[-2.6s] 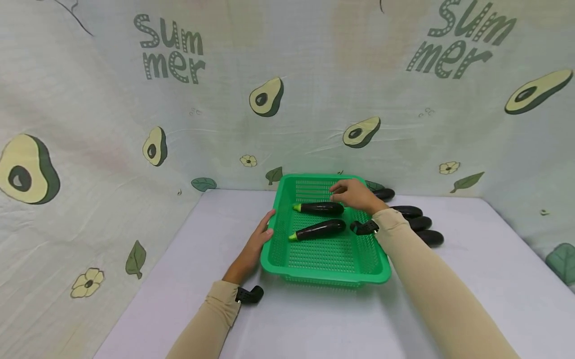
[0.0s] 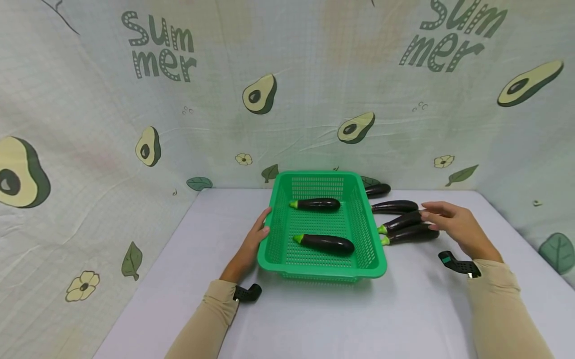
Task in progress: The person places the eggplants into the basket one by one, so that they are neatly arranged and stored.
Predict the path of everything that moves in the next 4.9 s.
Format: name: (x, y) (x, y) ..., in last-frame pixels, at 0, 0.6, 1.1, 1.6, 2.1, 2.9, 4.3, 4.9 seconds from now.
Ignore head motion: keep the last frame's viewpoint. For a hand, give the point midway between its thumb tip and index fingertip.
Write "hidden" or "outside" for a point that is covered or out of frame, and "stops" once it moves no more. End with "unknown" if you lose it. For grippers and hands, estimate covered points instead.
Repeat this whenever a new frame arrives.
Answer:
dark purple eggplant: (411, 234) (411, 234) (411, 234) (411, 234) (410, 234) (412, 233) (412, 213) (407, 206)
right hand: (429, 212) (439, 218) (438, 223) (436, 227) (434, 230) (437, 231) (440, 218) (431, 214)

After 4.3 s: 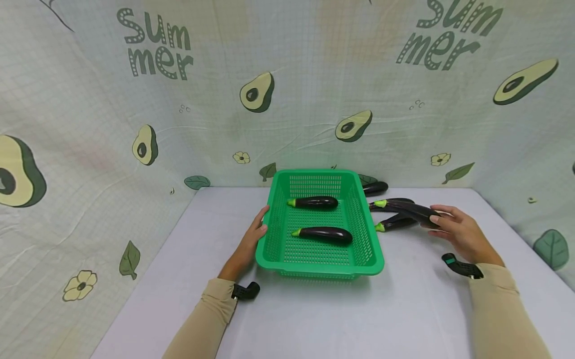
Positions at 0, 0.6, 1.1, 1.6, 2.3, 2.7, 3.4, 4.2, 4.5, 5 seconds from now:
dark purple eggplant: (409, 210) (404, 204) (399, 197) (384, 192) (364, 184) (350, 182) (331, 185) (319, 191) (317, 192) (315, 195)
right hand: (436, 216) (427, 212) (422, 207) (404, 198) (383, 188) (369, 185) (349, 185) (334, 189) (331, 190) (327, 191)

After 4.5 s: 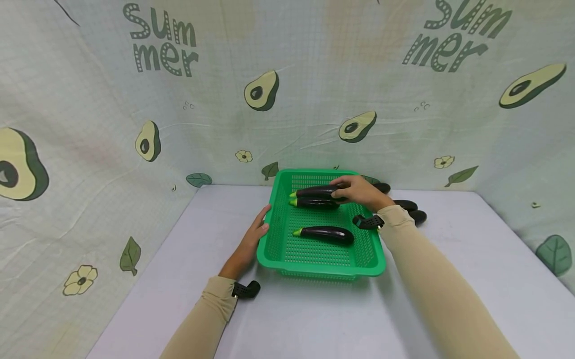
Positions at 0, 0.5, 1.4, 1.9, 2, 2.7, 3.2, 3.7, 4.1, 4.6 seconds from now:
dark purple eggplant: (320, 192) (318, 195) (312, 203) (313, 206) (313, 206) (313, 207) stops
right hand: (334, 190) (330, 191) (323, 200) (325, 204) (326, 205) (328, 207) (328, 207) (328, 196) (347, 180) (368, 180)

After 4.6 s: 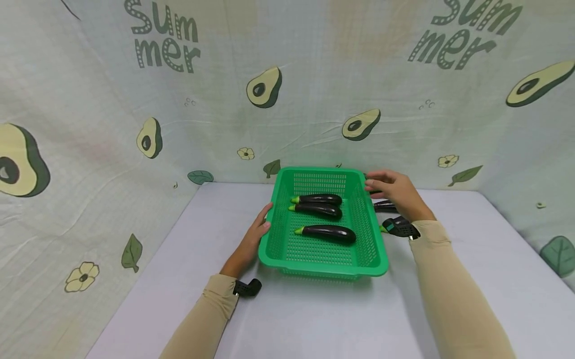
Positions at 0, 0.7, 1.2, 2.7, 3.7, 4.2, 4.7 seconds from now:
right hand: (372, 179) (387, 195) (408, 197) (436, 211) stops

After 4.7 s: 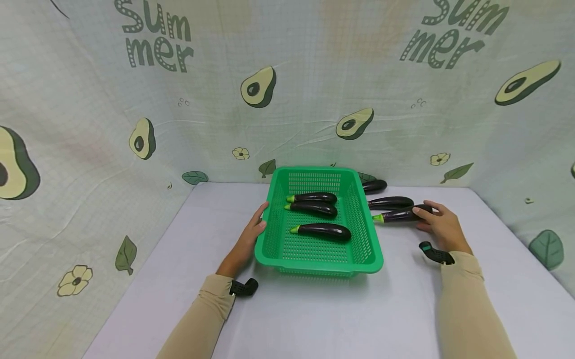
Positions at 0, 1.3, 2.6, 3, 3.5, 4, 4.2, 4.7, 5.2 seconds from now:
dark purple eggplant: (402, 215) (402, 193) (370, 189) (360, 190) (350, 184) (340, 183) (336, 185) (332, 185) (327, 187)
right hand: (426, 206) (425, 198) (387, 191) (378, 191) (366, 183) (356, 181) (352, 181) (347, 182) (342, 183)

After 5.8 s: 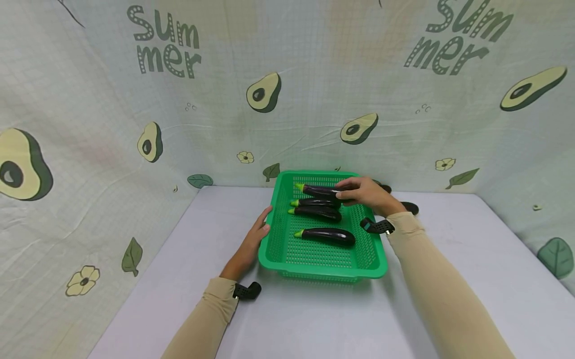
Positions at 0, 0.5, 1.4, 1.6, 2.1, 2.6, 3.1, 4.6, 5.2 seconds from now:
dark purple eggplant: (324, 192) (320, 196) (315, 205) (315, 207) (315, 210) (315, 211) (316, 226) stops
right hand: (339, 191) (333, 195) (327, 203) (327, 205) (328, 206) (327, 208) (328, 199) (385, 185) (406, 186)

